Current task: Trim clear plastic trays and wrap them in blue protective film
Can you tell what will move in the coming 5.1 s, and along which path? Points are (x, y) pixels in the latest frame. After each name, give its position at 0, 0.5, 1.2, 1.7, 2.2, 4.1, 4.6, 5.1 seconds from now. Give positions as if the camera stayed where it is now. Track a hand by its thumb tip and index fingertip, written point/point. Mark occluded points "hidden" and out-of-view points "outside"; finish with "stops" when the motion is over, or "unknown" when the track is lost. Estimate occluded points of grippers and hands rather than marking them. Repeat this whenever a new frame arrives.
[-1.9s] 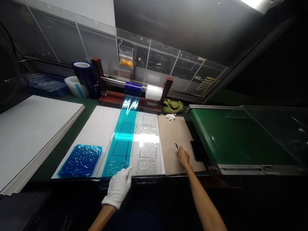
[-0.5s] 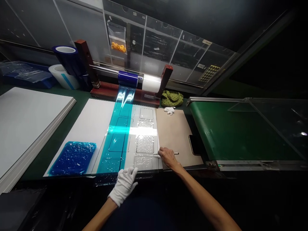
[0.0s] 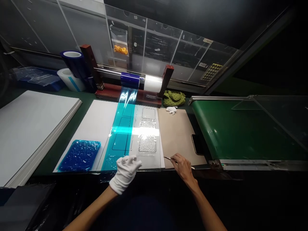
slim trimming knife: (178, 163) (174, 174) (169, 155) (148, 132) (172, 140) (167, 151) (167, 153) (148, 148)
clear plastic tray: (138, 160) (119, 141) stops
clear plastic tray: (147, 144) (147, 144) (147, 144) (147, 144) (147, 144) (125, 122) (124, 118) (126, 124)
left hand: (136, 163)/(140, 163) (115, 133)/(112, 133) (122, 134)/(120, 131) unknown
right hand: (173, 159)/(171, 160) (169, 170)/(167, 171) (164, 151)/(162, 152) (143, 131)/(143, 135) (167, 139)/(166, 141) (165, 150)/(165, 153) (165, 151)/(165, 155) (149, 150)/(144, 145)

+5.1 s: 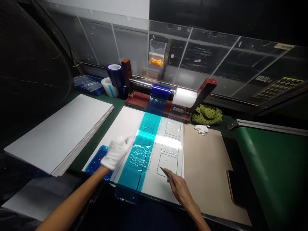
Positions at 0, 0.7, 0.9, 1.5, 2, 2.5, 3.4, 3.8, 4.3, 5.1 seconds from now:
slim trimming knife: (168, 176) (142, 169) (156, 175) (164, 190) (158, 164) (143, 144) (159, 171) (154, 174) (161, 181) (187, 167)
clear plastic tray: (140, 156) (140, 156) (140, 156) (140, 156) (140, 156) (140, 156) (140, 156) (139, 157) (106, 163) (103, 159)
tray covered in blue film: (132, 178) (132, 178) (131, 180) (105, 165) (102, 163) (102, 163) (102, 163) (102, 163) hidden hidden
right hand: (170, 179)/(164, 169) (134, 170)/(128, 166) (151, 175)/(143, 171) (162, 196)/(156, 182) (157, 168)/(150, 159) (141, 144)/(135, 142) (159, 173)/(157, 172) (153, 179)/(154, 177) (157, 187)/(159, 186) (189, 172)/(187, 172)

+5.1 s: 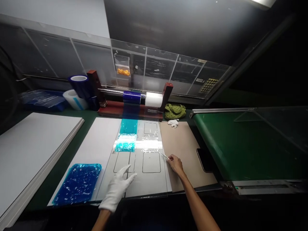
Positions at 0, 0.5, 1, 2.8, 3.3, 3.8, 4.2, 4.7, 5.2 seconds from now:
slim trimming knife: (167, 158) (162, 154) (178, 153) hidden (179, 157) stops
clear plastic tray: (151, 143) (152, 146) (153, 157) hidden hidden hidden outside stops
clear plastic tray: hidden hidden hidden hidden (241, 133) (223, 88) hidden hidden hidden
left hand: (134, 174)/(130, 167) (154, 155)/(153, 141) (146, 162)/(156, 157) unknown
right hand: (169, 160)/(168, 161) (165, 155)/(164, 156) (181, 156)/(179, 151) outside (270, 132)/(263, 133) (275, 118)/(252, 109) unknown

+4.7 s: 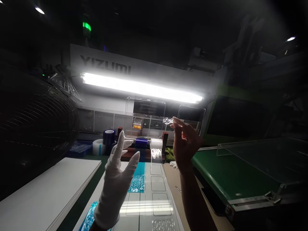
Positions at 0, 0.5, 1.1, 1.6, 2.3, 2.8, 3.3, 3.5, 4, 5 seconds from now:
clear plastic tray: (145, 117) (153, 110) (150, 117) (150, 121) (140, 145) (130, 168) (121, 189) (118, 196) (126, 201) (132, 211)
clear plastic tray: (189, 122) (176, 135) (181, 138) (192, 134) (186, 127) (169, 157) (160, 174) (157, 180) (159, 187) (162, 197)
left hand: (138, 156)/(121, 135) (128, 172)/(113, 153) (121, 165)/(97, 144) (124, 168)/(100, 146) (154, 169)/(130, 138) (141, 185)/(119, 154) (122, 211)/(112, 166) (121, 221)/(110, 173) (127, 223)/(128, 175) outside/(132, 190)
right hand: (175, 124)/(172, 120) (162, 131)/(159, 128) (171, 136)/(167, 134) (174, 139)/(169, 136) (171, 148)/(167, 148) (163, 178)/(161, 144) (170, 196)/(157, 152) (167, 208)/(155, 157) (167, 211)/(156, 163) (172, 222)/(159, 172)

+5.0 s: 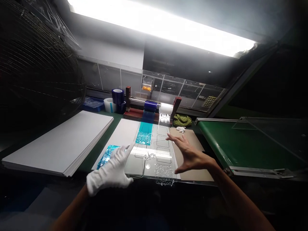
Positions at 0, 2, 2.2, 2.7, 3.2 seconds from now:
slim trimming knife: hidden (185, 139) (179, 149) (165, 171) (164, 174)
clear plastic tray: (136, 160) hidden (161, 163) (156, 183) (154, 185)
clear plastic tray: (166, 154) (177, 138) stops
right hand: (173, 175)/(166, 135) (181, 143)/(178, 147) (175, 159)/(171, 163) outside/(159, 184) outside/(167, 187)

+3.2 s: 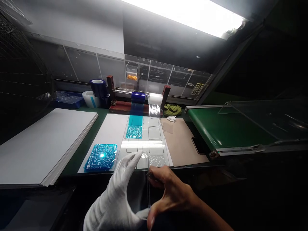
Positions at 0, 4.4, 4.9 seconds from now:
slim trimming knife: (153, 175) (175, 145) (175, 145)
clear plastic tray: (143, 187) (152, 160) (159, 167)
left hand: (151, 206)/(141, 153) (148, 148)/(160, 155) (141, 155)/(162, 155)
right hand: outside/(158, 185) (215, 167)/(218, 169) (162, 182)/(163, 147)

